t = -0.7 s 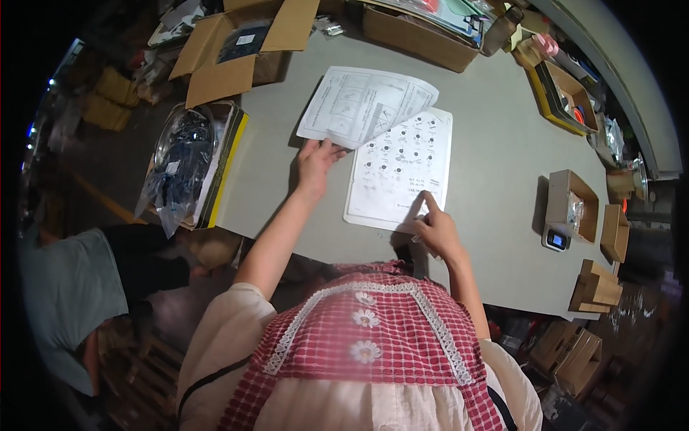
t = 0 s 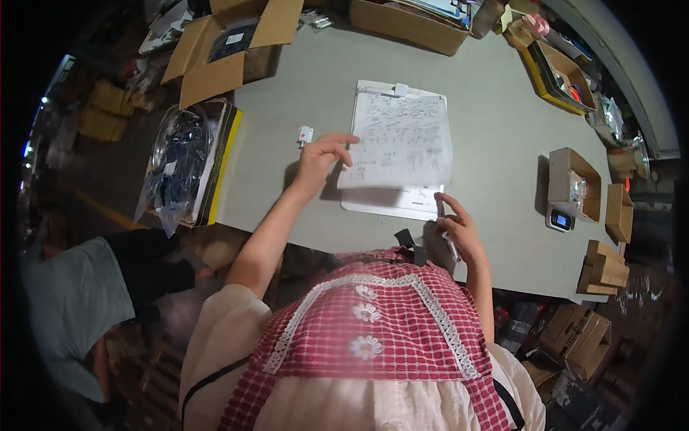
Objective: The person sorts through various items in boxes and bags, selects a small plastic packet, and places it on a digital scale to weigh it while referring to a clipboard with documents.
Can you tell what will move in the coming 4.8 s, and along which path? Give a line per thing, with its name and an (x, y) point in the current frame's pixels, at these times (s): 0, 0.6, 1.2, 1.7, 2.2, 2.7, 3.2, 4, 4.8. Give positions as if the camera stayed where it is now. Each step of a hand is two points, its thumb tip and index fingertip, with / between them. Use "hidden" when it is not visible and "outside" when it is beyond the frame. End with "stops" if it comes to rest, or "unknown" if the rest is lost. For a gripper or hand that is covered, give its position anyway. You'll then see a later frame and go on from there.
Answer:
small clear plastic packet with white label: (450, 246) (442, 224) (449, 209) (669, 228) (624, 118) (548, 229) (496, 210) stops
left hand: (337, 158)/(349, 164) (387, 222)/(396, 187) (323, 150)/(315, 129) (391, 158)/(394, 128) (345, 97)/(345, 74) (390, 182)/(401, 167) (391, 194)/(405, 168) (406, 195)/(438, 175) (399, 195)/(412, 166)
right hand: (442, 223)/(440, 196) (438, 195)/(450, 180) (445, 185)/(445, 175) unknown

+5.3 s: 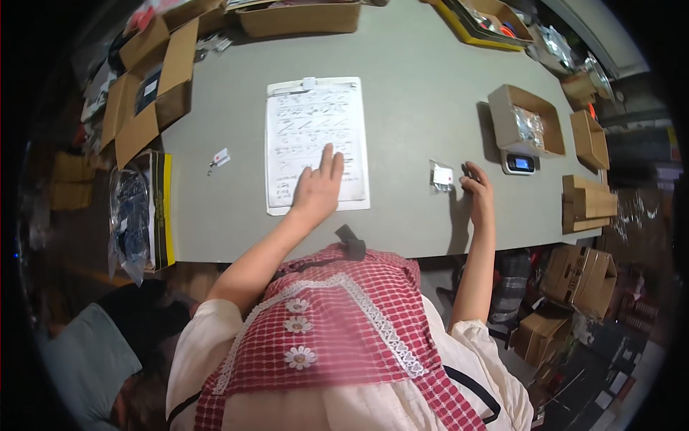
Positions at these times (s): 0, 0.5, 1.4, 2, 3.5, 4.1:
small clear plastic packet with white label: (441, 176) (434, 194) (527, 117) stops
left hand: (326, 184)/(335, 154) (318, 183)/(327, 154) (350, 192)/(357, 163) (349, 188)/(359, 156) (350, 172)/(361, 144) (353, 172)/(363, 143)
right hand: (464, 181)/(468, 164) (443, 200)/(444, 187) (551, 163)/(550, 153) (521, 199)/(517, 199) (559, 163)/(549, 160) (565, 131)/(546, 130)

